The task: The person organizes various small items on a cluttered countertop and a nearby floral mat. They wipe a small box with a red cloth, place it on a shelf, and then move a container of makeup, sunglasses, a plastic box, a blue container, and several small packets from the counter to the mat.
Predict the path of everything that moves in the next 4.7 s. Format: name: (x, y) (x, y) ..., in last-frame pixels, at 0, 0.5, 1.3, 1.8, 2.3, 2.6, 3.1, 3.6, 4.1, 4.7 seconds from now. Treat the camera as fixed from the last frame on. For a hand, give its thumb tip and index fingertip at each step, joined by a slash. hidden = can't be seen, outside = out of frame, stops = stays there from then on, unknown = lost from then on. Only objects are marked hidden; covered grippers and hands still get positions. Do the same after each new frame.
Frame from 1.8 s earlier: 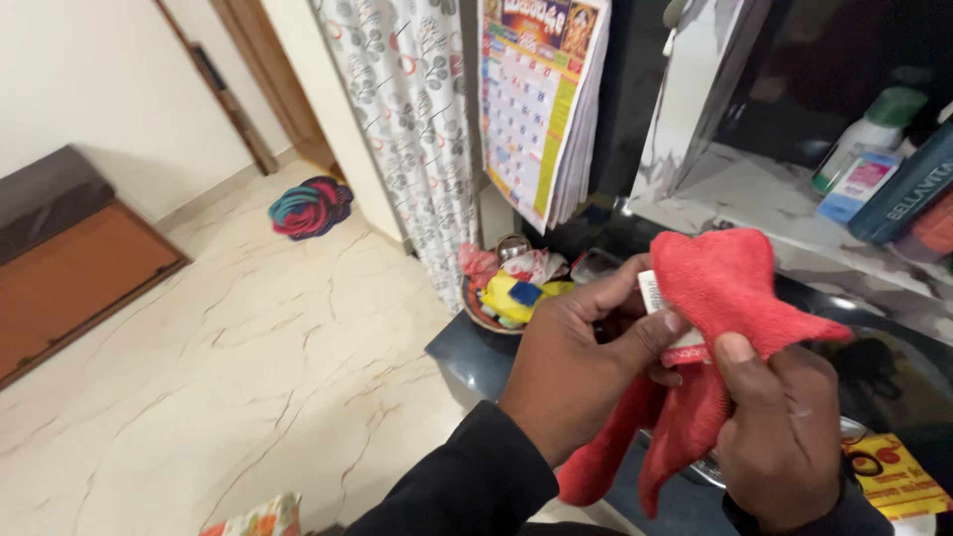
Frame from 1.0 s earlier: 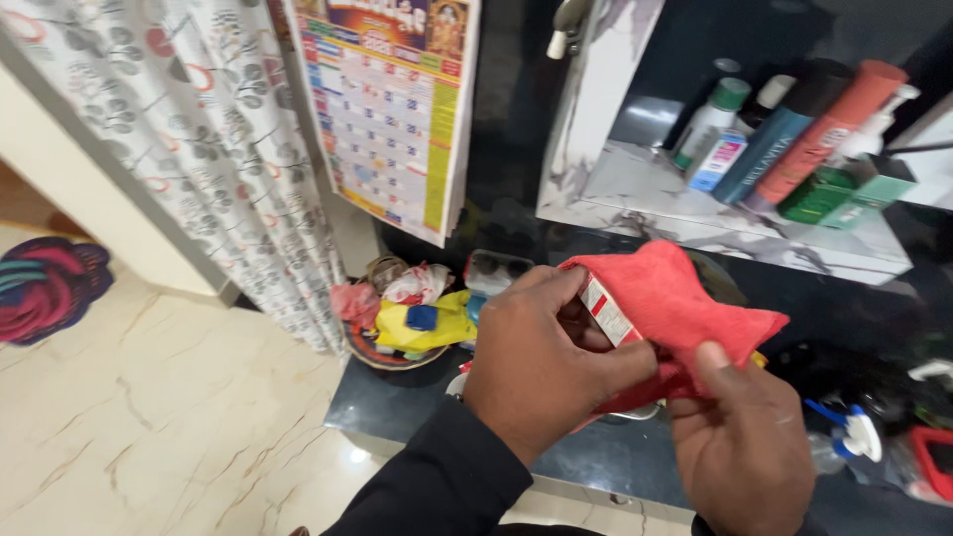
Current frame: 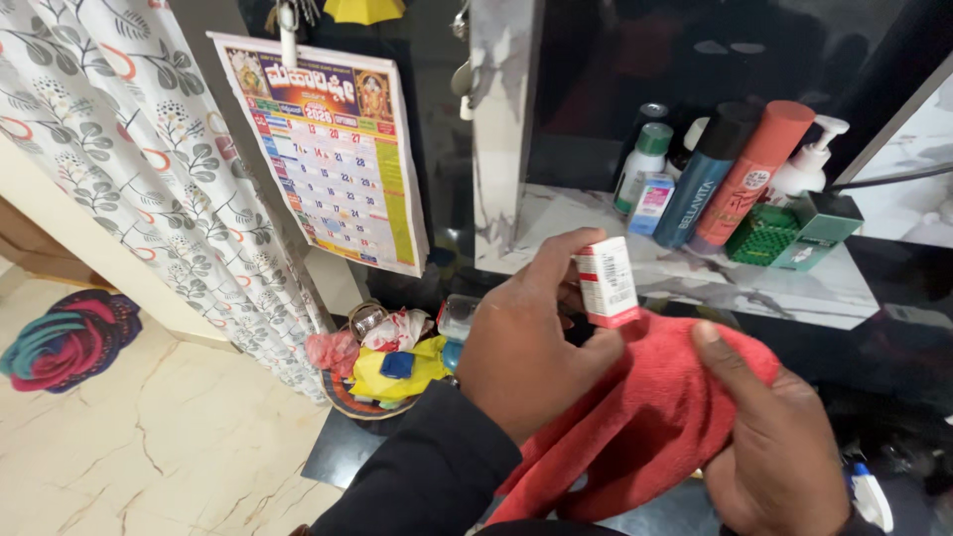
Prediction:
red cloth: (648, 414) (777, 343) (786, 320) (767, 314) (778, 315) (773, 318) stops
small red and white box: (608, 281) (714, 278) (645, 244) (655, 235) (655, 238) (655, 239) (652, 215) (652, 215) (648, 215) (642, 216)
left hand: (616, 328)/(596, 232) (771, 276)/(765, 207) (687, 251)/(662, 228) (695, 235)/(660, 225) (691, 234)/(681, 202) (684, 234)/(686, 202) (689, 212)/(705, 172) (683, 204)/(694, 168) (699, 213)/(665, 195) (693, 214)/(668, 195)
right hand: (714, 334)/(676, 328) (809, 279)/(764, 273) (844, 265)/(796, 261) (824, 264)/(786, 263) (824, 266)/(790, 264) (819, 266)/(787, 266) (816, 266)/(784, 265) (822, 268)/(790, 268) (817, 268)/(783, 271) (814, 274)/(781, 276)

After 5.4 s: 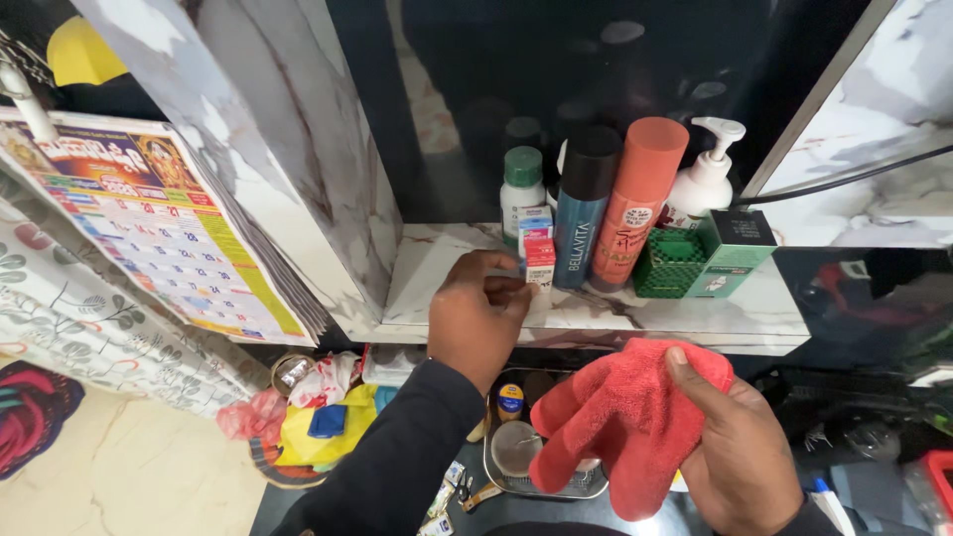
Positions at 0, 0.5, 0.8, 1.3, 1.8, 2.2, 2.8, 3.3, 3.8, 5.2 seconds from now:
red cloth: (630, 421) (564, 438) (504, 454) outside outside outside outside outside outside outside
small red and white box: (539, 265) (558, 258) stops
left hand: (527, 290)/(509, 264) (482, 307)/(472, 285) (397, 344)/(397, 328) outside outside outside unknown
right hand: (683, 357)/(648, 352) (625, 382)/(592, 366) (568, 381)/(540, 369) (371, 459)/(353, 446) outside outside outside outside outside outside

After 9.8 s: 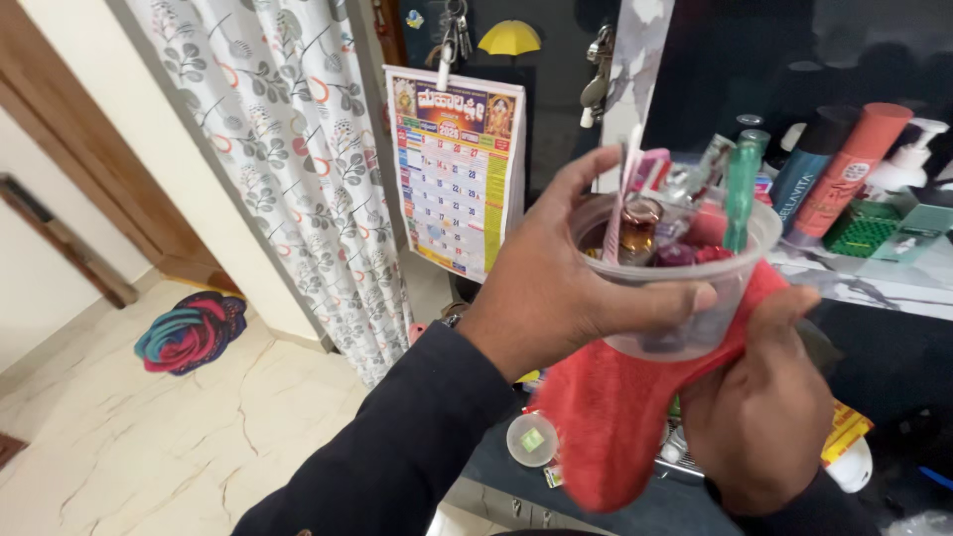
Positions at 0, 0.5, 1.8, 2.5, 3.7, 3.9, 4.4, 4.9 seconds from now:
red cloth: (625, 395) (643, 346) (526, 356) (544, 357) (855, 338) (879, 339) (799, 302) (756, 282)
clear plastic tub of makeup: (673, 271) (611, 253) (547, 240) (532, 257) (837, 219) (862, 212) (755, 160) (694, 173)
left hand: (690, 314)/(614, 156) (616, 277)/(561, 113) (523, 258)/(508, 174) (513, 286)/(507, 193) (883, 220)/(840, 159) (931, 226)/(864, 149) (811, 181)/(739, 123) (731, 186)/(676, 150)
right hand: (707, 340)/(786, 280) (658, 329)/(728, 270) (545, 335)/(620, 261) (580, 296)/(568, 267) outside/(868, 203) outside/(886, 204) (878, 228)/(794, 235) (820, 240)/(780, 252)

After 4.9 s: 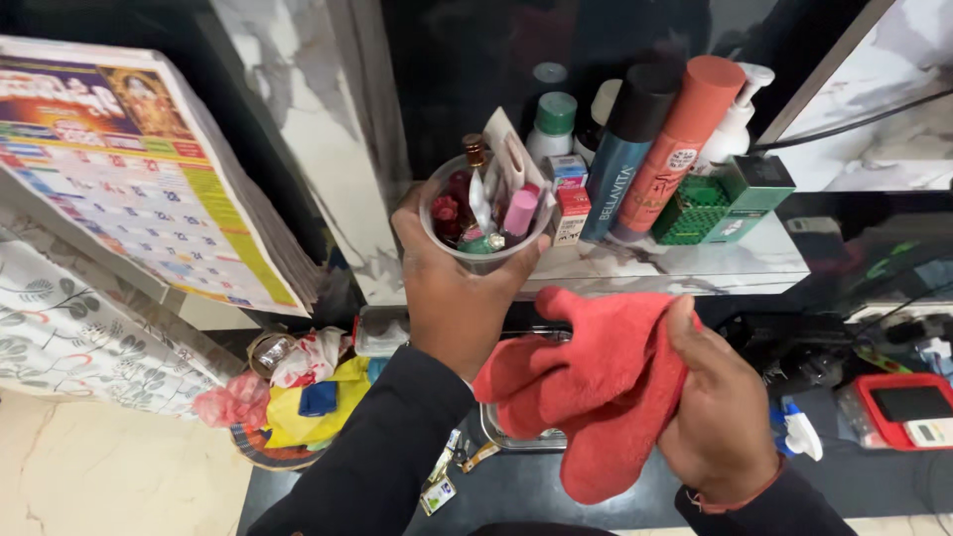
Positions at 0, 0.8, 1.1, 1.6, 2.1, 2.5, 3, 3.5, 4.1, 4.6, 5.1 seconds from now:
red cloth: (593, 384) (654, 346) (643, 338) (614, 341) (626, 334) (581, 353) (577, 339) (569, 355) (665, 345) (761, 374) (785, 402)
small red and white box: (570, 217) (570, 217) (570, 217) (570, 217) (571, 208) (555, 208) (523, 201) (524, 199) (535, 203) stops
clear plastic tub of makeup: (485, 211) (453, 179) stops
left hand: (540, 241)/(446, 178) (514, 230)/(455, 209) (532, 235)/(523, 203) (527, 244)/(528, 221) (576, 235)/(548, 212) (557, 232)/(543, 216) (522, 225)/(511, 221) (524, 222)/(513, 222) (539, 241)/(533, 226) (610, 297)/(604, 265) (604, 356)/(598, 271)
right hand: (671, 321)/(620, 319) (701, 269)/(650, 293) (698, 269)/(650, 281) (681, 271)/(628, 291) (591, 281)/(609, 229) (564, 284)/(573, 229) (545, 275)/(542, 217) (546, 281)/(547, 229) (724, 288)/(695, 264) (843, 300)/(782, 293) (854, 345)/(765, 336)

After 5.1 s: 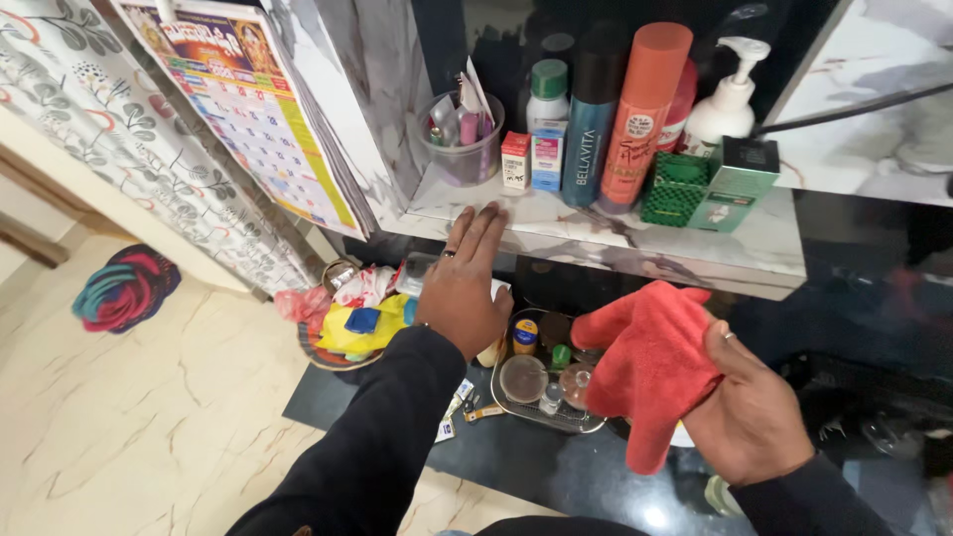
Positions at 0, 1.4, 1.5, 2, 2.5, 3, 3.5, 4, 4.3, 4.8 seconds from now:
red cloth: (651, 362) outside outside outside outside outside outside outside outside outside
left hand: (502, 292)/(500, 213) outside outside outside outside outside outside outside outside outside
right hand: (720, 314)/(655, 301) outside outside outside outside outside outside outside outside outside

